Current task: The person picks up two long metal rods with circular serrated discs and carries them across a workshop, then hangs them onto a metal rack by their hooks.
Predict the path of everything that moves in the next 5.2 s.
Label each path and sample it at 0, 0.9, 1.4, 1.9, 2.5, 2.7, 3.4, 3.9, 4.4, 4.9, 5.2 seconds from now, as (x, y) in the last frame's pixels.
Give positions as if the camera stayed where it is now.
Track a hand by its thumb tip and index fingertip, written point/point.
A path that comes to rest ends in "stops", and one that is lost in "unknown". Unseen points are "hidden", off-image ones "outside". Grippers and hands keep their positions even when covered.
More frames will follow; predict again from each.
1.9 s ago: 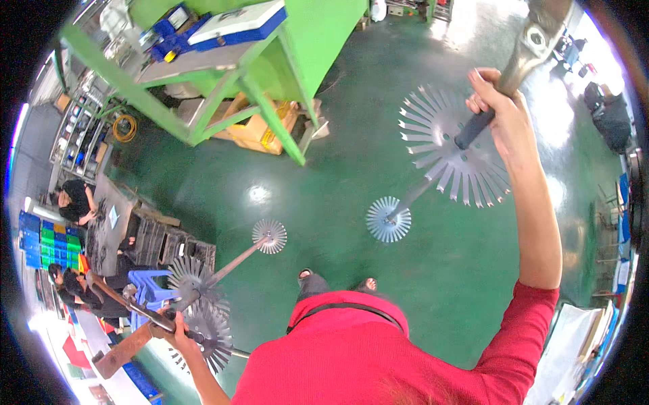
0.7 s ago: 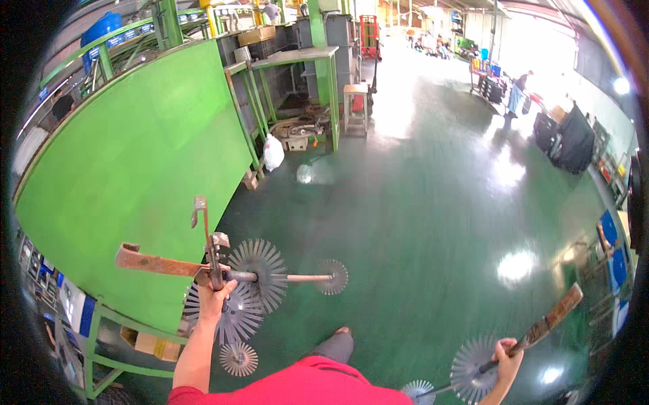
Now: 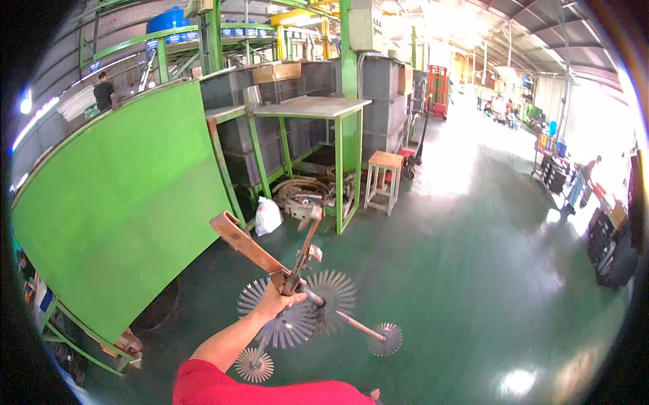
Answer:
hooked metal rod with bluish serrated discs: hidden hidden (532, 204) (541, 176) (535, 160) (532, 158) (516, 145) (507, 138) (500, 131) (495, 130) (493, 128)
copper-hooked rod with gray serrated discs: (327, 304) (440, 188) (464, 158) (482, 143) (490, 134) (489, 133) (484, 130) (479, 126) (476, 123) stops
dark hooked rod with serrated discs: (276, 313) (426, 195) (460, 161) (482, 142) (489, 133) (487, 131) (483, 128) (479, 125) (476, 122) stops
left hand: (305, 297)/(302, 286) (434, 186)/(428, 183) (460, 156)/(457, 153) (478, 137)/(476, 134) (486, 130)/(484, 128) (485, 129)/(484, 127) (482, 126)/(480, 125) (477, 123)/(476, 121) (474, 121)/(473, 119) stops
right hand: (479, 386)/(485, 380) (517, 218)/(518, 217) (535, 197)/(537, 196) (543, 172)/(544, 173) (537, 158)/(538, 158) (535, 155)/(536, 156) (517, 144)/(517, 143) (508, 137)/(508, 137) (500, 131)/(500, 131) (495, 129)/(496, 129) (494, 128)/(494, 128)

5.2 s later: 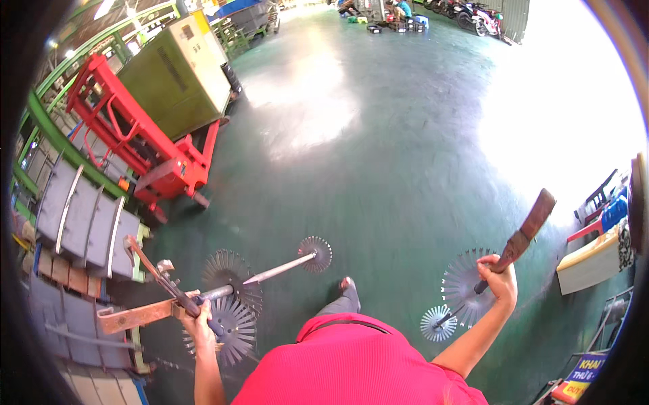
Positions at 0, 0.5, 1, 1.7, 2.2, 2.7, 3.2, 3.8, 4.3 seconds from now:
hooked metal rod with bluish serrated discs: (474, 293) (435, 133) (382, 63) (346, 21) (354, 17) (356, 24) (358, 29) (353, 11) outside
copper-hooked rod with gray serrated discs: (233, 288) (265, 119) (276, 67) (277, 36) (279, 31) (281, 29) (280, 29) (288, 17) (302, 1)
dark hooked rod with serrated discs: (222, 332) (252, 138) (270, 73) (273, 37) (272, 33) (273, 32) (272, 34) (282, 21) (298, 3)
left hand: (206, 300)/(192, 292) (245, 123)/(237, 119) (264, 66)/(259, 63) (267, 34)/(266, 34) (269, 29)/(267, 28) (270, 28)/(268, 26) (270, 29)/(266, 27) (280, 17)/(276, 16) (297, 1)/outside
right hand: (480, 265)/(481, 263) (435, 120)/(436, 119) (384, 55)/(385, 55) (352, 14)/(354, 15) (359, 11)/(360, 12) (361, 18)/(362, 19) (364, 23)/(365, 23) (355, 7)/(356, 7) outside

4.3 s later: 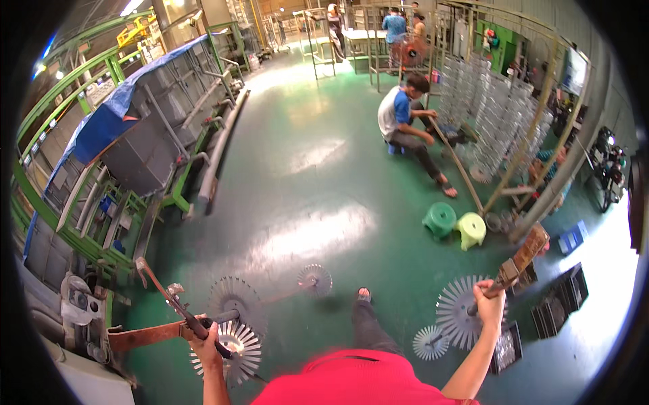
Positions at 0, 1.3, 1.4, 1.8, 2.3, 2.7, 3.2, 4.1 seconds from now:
hooked metal rod with bluish serrated discs: (467, 315) (338, 76) (333, 71) (323, 59) (311, 51) (301, 45) (294, 41) (284, 33)
copper-hooked rod with gray serrated discs: (236, 311) (257, 85) (259, 80) (263, 68) (263, 57) (261, 52) (260, 48) (262, 44)
dark hooked rod with serrated discs: (227, 352) (249, 90) (252, 84) (256, 71) (259, 58) (259, 52) (258, 49) (261, 44)
left hand: (217, 324)/(203, 316) (246, 85)/(241, 82) (248, 80)/(244, 78) (255, 68)/(251, 66) (257, 57)/(253, 55) (257, 51)/(254, 50) (256, 47)/(254, 47) (259, 43)/(257, 42)
right hand: (477, 285)/(479, 284) (341, 69)/(342, 69) (335, 65)/(336, 65) (327, 55)/(328, 54) (313, 47)/(313, 47) (303, 43)/(303, 43) (295, 39)/(295, 39) (285, 32)/(285, 32)

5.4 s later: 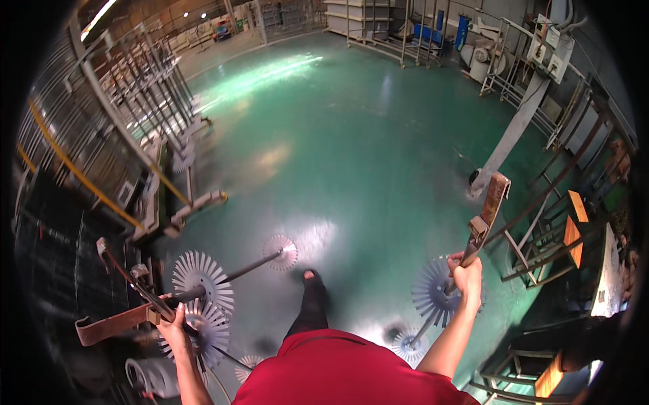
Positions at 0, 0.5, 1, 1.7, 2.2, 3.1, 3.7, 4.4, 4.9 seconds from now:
hooked metal rod with bluish serrated discs: (444, 295) (429, 168) (405, 87) (396, 46) (392, 31) (388, 9) (393, 8) (395, 10) (390, 5)
copper-hooked rod with gray serrated discs: (204, 288) (267, 110) (305, 55) (326, 30) (337, 21) (345, 16) (351, 12) stops
dark hooked rod with serrated discs: (197, 335) (250, 127) (297, 60) (322, 31) (334, 22) (342, 17) (349, 12) stops
left hand: (180, 299)/(166, 291) (249, 110)/(242, 105) (295, 53)/(289, 50) (321, 28)/(316, 26) (334, 20)/(331, 19) (341, 14)/(339, 13) (348, 11)/(346, 9) stops
right hand: (451, 254)/(452, 253) (433, 135)/(434, 136) (403, 67)/(404, 68) (396, 33)/(397, 34) (391, 21)/(391, 22) (388, 1)/(389, 2) (394, 0)/(395, 1) (396, 2)/(396, 3) (374, 3)/(376, 2)

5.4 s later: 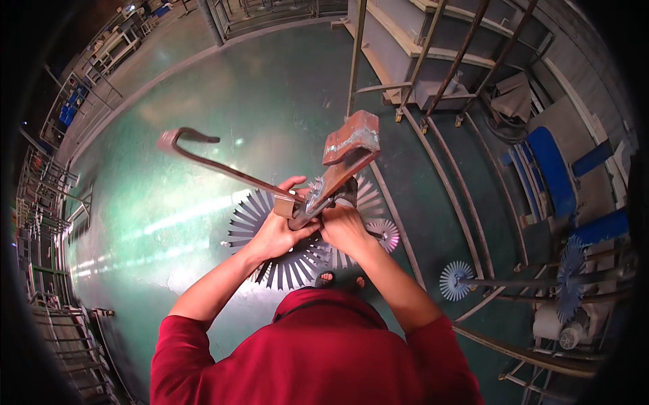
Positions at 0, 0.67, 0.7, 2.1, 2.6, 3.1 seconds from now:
copper-hooked rod with gray serrated discs: (350, 208) (430, 196) (436, 195) (529, 183) (529, 174) (528, 177)
dark hooked rod with serrated discs: (279, 241) (316, 217) (317, 215) (396, 160) (461, 91) (495, 75)
left hand: (318, 228)/(307, 179) (324, 206)/(330, 176) (326, 204)/(332, 177) (409, 136)/(407, 96) (503, 60)/(502, 56) (525, 35)/(535, 70)
right hand: (319, 220)/(322, 215) (423, 177)/(438, 162) (431, 176)/(447, 162) (543, 176)/(549, 161) (544, 169)/(551, 159) (542, 175)/(552, 169)

